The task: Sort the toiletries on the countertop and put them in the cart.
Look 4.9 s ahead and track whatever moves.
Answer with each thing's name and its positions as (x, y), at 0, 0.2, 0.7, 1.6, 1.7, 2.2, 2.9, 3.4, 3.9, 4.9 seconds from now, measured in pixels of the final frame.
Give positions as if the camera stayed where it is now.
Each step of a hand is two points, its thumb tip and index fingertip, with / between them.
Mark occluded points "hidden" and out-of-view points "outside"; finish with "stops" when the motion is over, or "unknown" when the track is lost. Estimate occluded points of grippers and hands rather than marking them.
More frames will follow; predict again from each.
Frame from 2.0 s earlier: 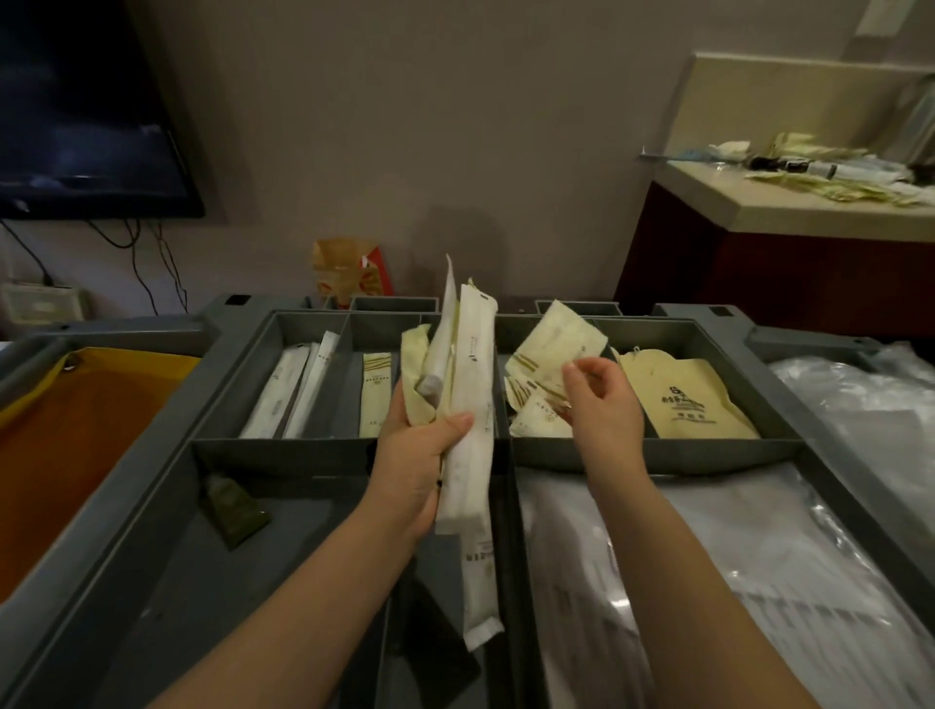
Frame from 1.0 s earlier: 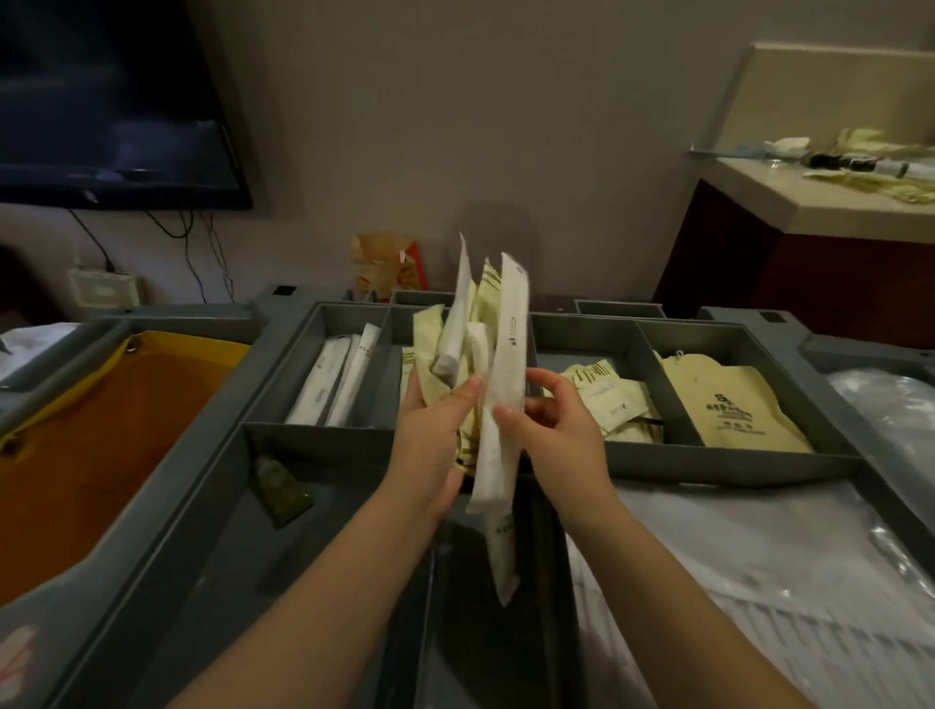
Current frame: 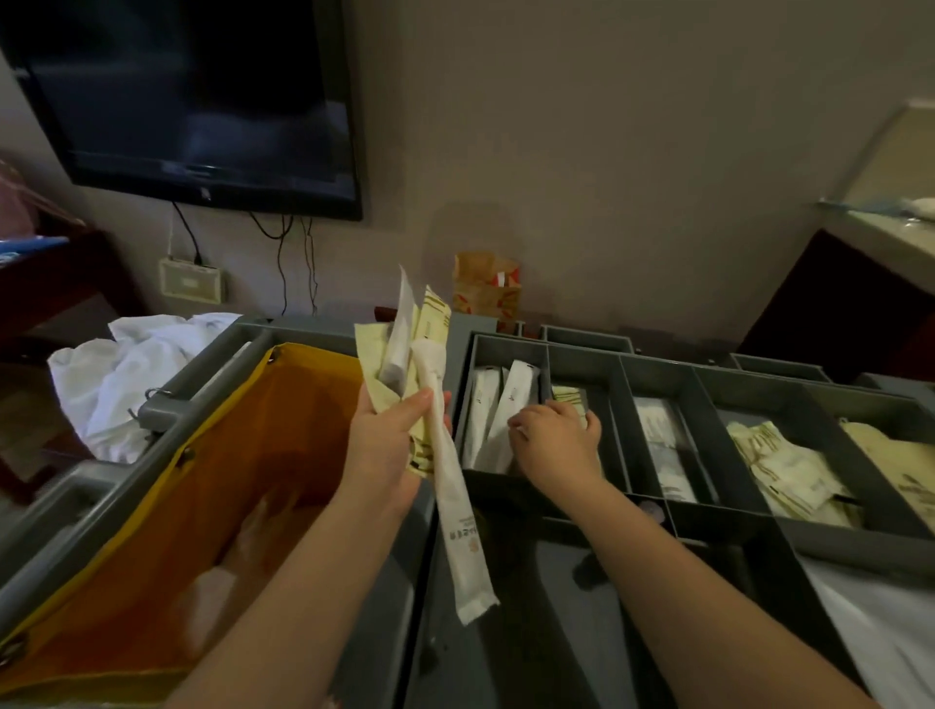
long white packet with logo: (450, 482) (472, 491) (643, 495) (550, 406) (518, 403) (518, 412) (517, 423) stops
long yellow striped packet: (431, 344) (456, 350) (603, 375) (428, 416) (405, 412) (526, 387) (762, 456) (724, 446) (591, 438) (610, 439)
long yellow striped packet: hidden hidden hidden hidden hidden hidden (728, 468) (571, 408) (566, 412) (666, 417)
translucent razor packet: (399, 333) (425, 334) (571, 328) (391, 364) (367, 362) (502, 337) (705, 403) (525, 349) (518, 356) (575, 364)
stack of yellow sachets: (374, 363) (397, 364) (543, 364) (360, 408) (338, 403) (474, 371) (664, 428) (485, 379) (493, 384) (519, 394)
left hand: (430, 391)/(409, 362) (454, 393)/(434, 363) (606, 403)/(573, 357) (432, 443)/(394, 386) (408, 435)/(368, 380) (522, 408)/(492, 359) (717, 474)/(692, 441) (559, 407)/(522, 380) (546, 407)/(517, 381) (577, 399)/(560, 386)
right hand: (513, 424)/(507, 415) (514, 395)/(499, 396) (645, 480)/(659, 461) (546, 382)/(554, 357) (518, 368)/(526, 351) (553, 391)/(536, 393) (763, 474)/(758, 446) (728, 440)/(719, 442) (615, 425)/(606, 404) (662, 417)/(656, 421)

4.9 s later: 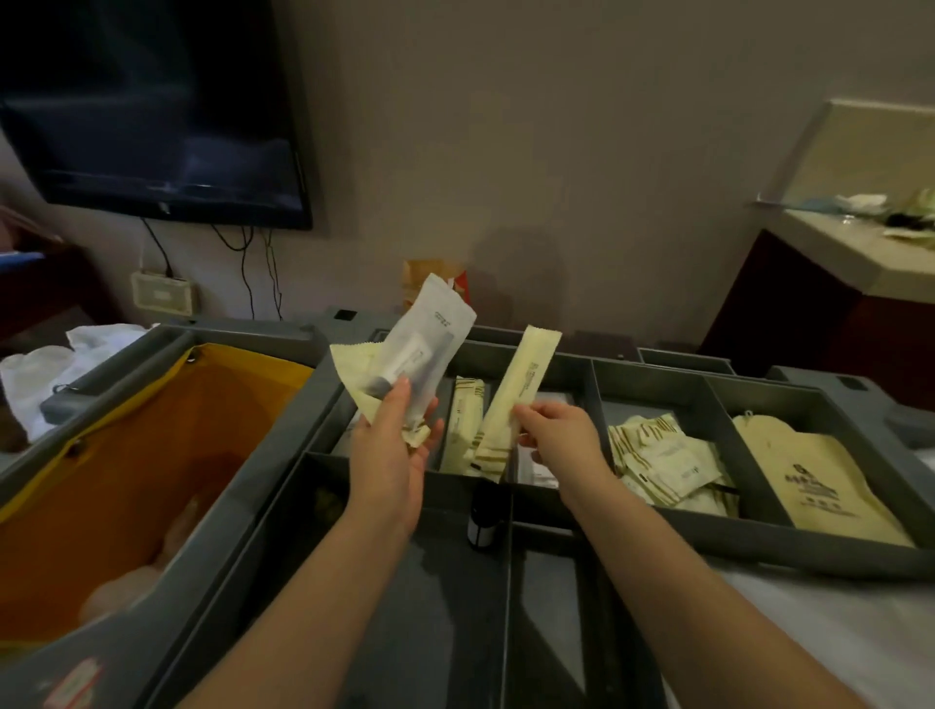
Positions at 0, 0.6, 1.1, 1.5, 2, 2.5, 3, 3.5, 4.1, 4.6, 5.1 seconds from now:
long yellow striped packet: (513, 401) (466, 417) (466, 417) (466, 417) (466, 417) (466, 417) (466, 417) (466, 417) hidden hidden hidden
translucent razor packet: (418, 348) (431, 343) (553, 387) (595, 389) (563, 441) (563, 441) (563, 441) (563, 441) hidden hidden hidden
stack of yellow sachets: (359, 377) (367, 377) (478, 425) (451, 410) (486, 421) (526, 433) (649, 434) (676, 464) (676, 464) hidden hidden
left hand: (404, 379)/(398, 369) (413, 375)/(398, 359) (525, 444)/(521, 424) (459, 407)/(471, 402) (496, 437)/(494, 418) (493, 441)/(490, 413) (484, 441)/(489, 404) (624, 545)/(670, 560) unknown
right hand: (516, 402)/(508, 405) (500, 378)/(491, 377) (540, 419)/(542, 406) (597, 406)/(601, 395) (573, 405)/(570, 393) (530, 436)/(555, 399) (672, 437)/(686, 410) outside/(895, 527) unknown

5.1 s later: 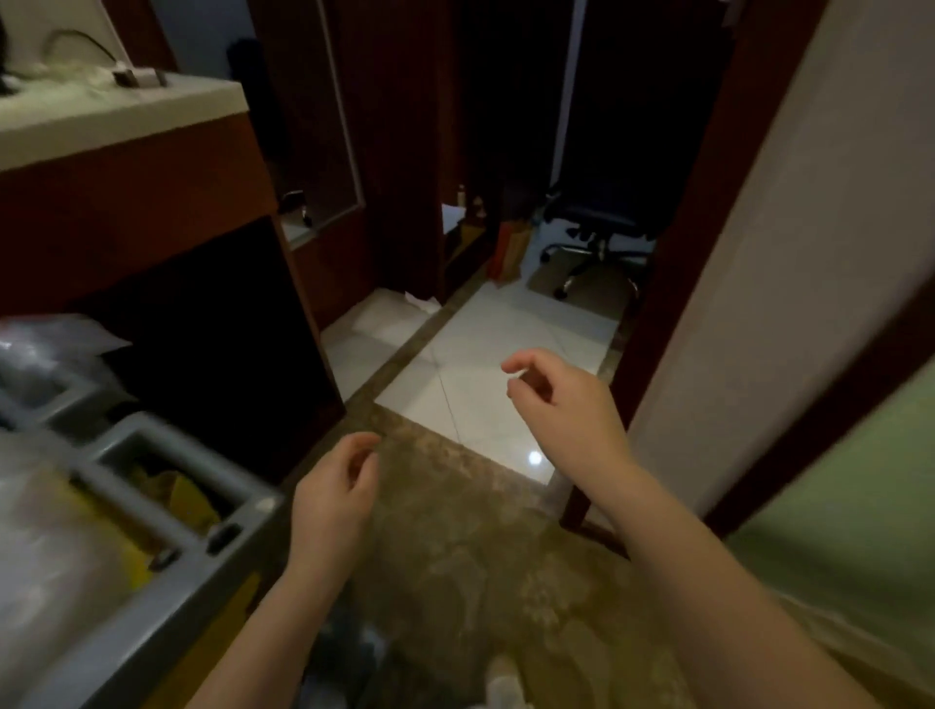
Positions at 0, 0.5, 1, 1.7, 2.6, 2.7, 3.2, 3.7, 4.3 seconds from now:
left hand: (378, 451)/(383, 434) (358, 211)/(361, 203) (108, 168)/(108, 160) outside outside outside outside outside outside
right hand: (508, 376)/(494, 367) (440, 198)/(433, 194) (168, 115)/(157, 113) outside outside outside outside outside outside

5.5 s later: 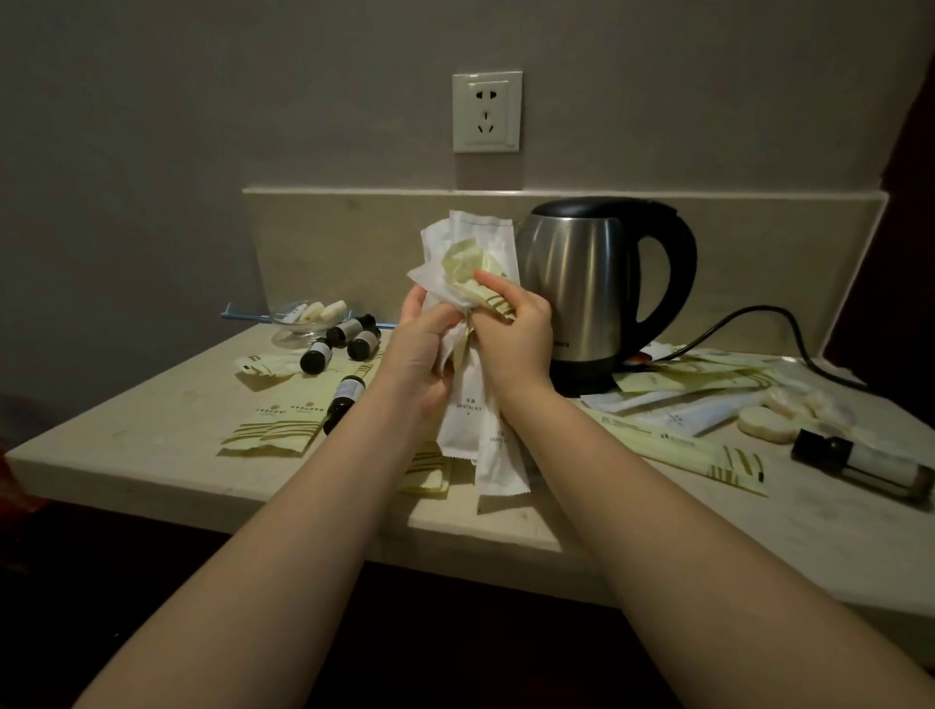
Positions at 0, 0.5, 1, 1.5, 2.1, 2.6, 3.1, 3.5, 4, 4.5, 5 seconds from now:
bundle of white and yellow toiletry packets: (472, 314) (408, 255) hidden hidden hidden hidden hidden hidden outside outside outside
yellow striped sachets with logo: (476, 278) (412, 189) hidden hidden hidden hidden hidden hidden hidden hidden hidden
small translucent white packet: (485, 241) (427, 143) outside hidden hidden hidden hidden hidden outside outside outside
long white packet with logo: (500, 446) (472, 439) outside hidden hidden hidden hidden hidden hidden hidden outside
long white packet with logo: (462, 406) (422, 389) hidden hidden hidden hidden hidden hidden hidden hidden outside
left hand: (478, 303)/(456, 269) (422, 255)/(395, 192) unknown
right hand: (469, 304)/(470, 274) (411, 241)/(409, 193) outside unknown

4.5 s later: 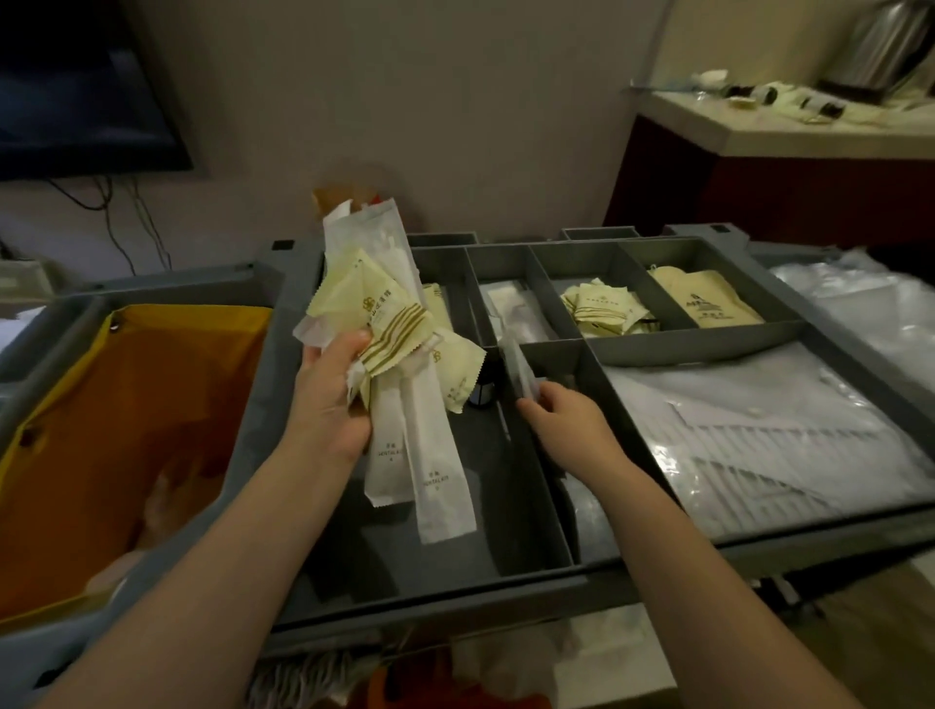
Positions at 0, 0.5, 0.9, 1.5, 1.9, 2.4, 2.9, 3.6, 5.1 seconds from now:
bundle of white and yellow toiletry packets: (387, 358) (405, 322) (410, 321) (439, 336) (451, 335) (444, 342) (453, 346) (448, 348) (399, 330)
translucent razor packet: (519, 368) (534, 270) (531, 264) (524, 253) stops
yellow striped sachets with logo: (373, 310) (389, 278) (407, 286) (449, 277) (463, 288) (490, 274) (608, 301) stops
clear vanity kit with pink nail file: (314, 330) (337, 296) (351, 296) (398, 292) (414, 300) (442, 316) (448, 316) (453, 288) (510, 289)
small translucent white packet: (371, 237) (378, 212) (400, 222) (447, 224) (456, 233) (450, 253) (457, 266) (462, 244) (560, 256)
long white packet with logo: (434, 446) (458, 399) (459, 399) (470, 414) (477, 424) (473, 427) (480, 427) (473, 418) (442, 365)
small yellow sachet: (457, 367) (469, 325) (472, 333) (488, 350) (499, 363) (507, 360) (513, 359) (503, 367) (458, 325)
long white packet with logo: (389, 443) (414, 400) (421, 401) (434, 408) (438, 420) (436, 419) (443, 422) (437, 420) (401, 349)
left hand: (374, 329)/(362, 312) (389, 291)/(371, 274) (403, 302)/(367, 274) (448, 303)/(409, 274) (471, 320)/(427, 275) (463, 324)/(440, 292) (468, 325)/(444, 295) (463, 324)/(421, 282) (404, 307)/(354, 272)
right hand: (518, 394)/(517, 387) (529, 284)/(527, 273) (475, 265)/(466, 257) (461, 298)/(459, 298) (474, 280)/(467, 295) (510, 264)/(502, 279) (533, 270)/(526, 265) (481, 295)/(484, 304) (585, 267)/(570, 276)

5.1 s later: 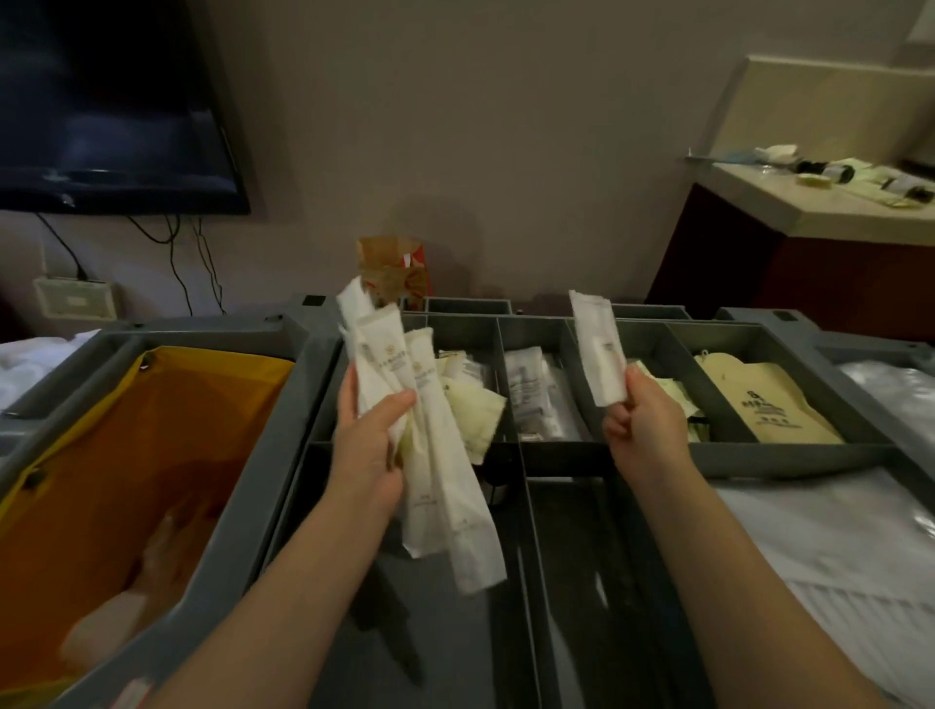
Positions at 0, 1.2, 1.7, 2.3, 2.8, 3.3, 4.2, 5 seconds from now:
bundle of white and yellow toiletry packets: (409, 417) (344, 411) (391, 408) (364, 378) (261, 385) (292, 376) (372, 379) (306, 351)
small translucent white packet: (598, 348) (467, 354) (538, 383) stops
long white packet with logo: (453, 460) (381, 463) (419, 460) (452, 416) (380, 359) (335, 379) stops
small yellow sachet: (475, 417) (413, 421) (460, 431) (436, 420) (339, 424) (377, 422) (620, 395) (620, 395)
long white packet with logo: (409, 439) (353, 431) (391, 429) (392, 420) (287, 431) (319, 424) (388, 448) (412, 377)
left hand: (416, 394)/(370, 349) (359, 394)/(301, 351) (405, 395)/(357, 347) (401, 386)/(342, 337) (296, 391)/(240, 340) (329, 385)/(274, 337) (401, 414)/(362, 350) (347, 387)/(290, 337)
right hand: (625, 364)/(607, 372) (468, 385)/(473, 375) (557, 368)/(586, 347) (448, 388)/(446, 385) (387, 335)/(401, 337) (385, 337)/(381, 341) (609, 373)/(653, 354) (411, 320)/(401, 340)

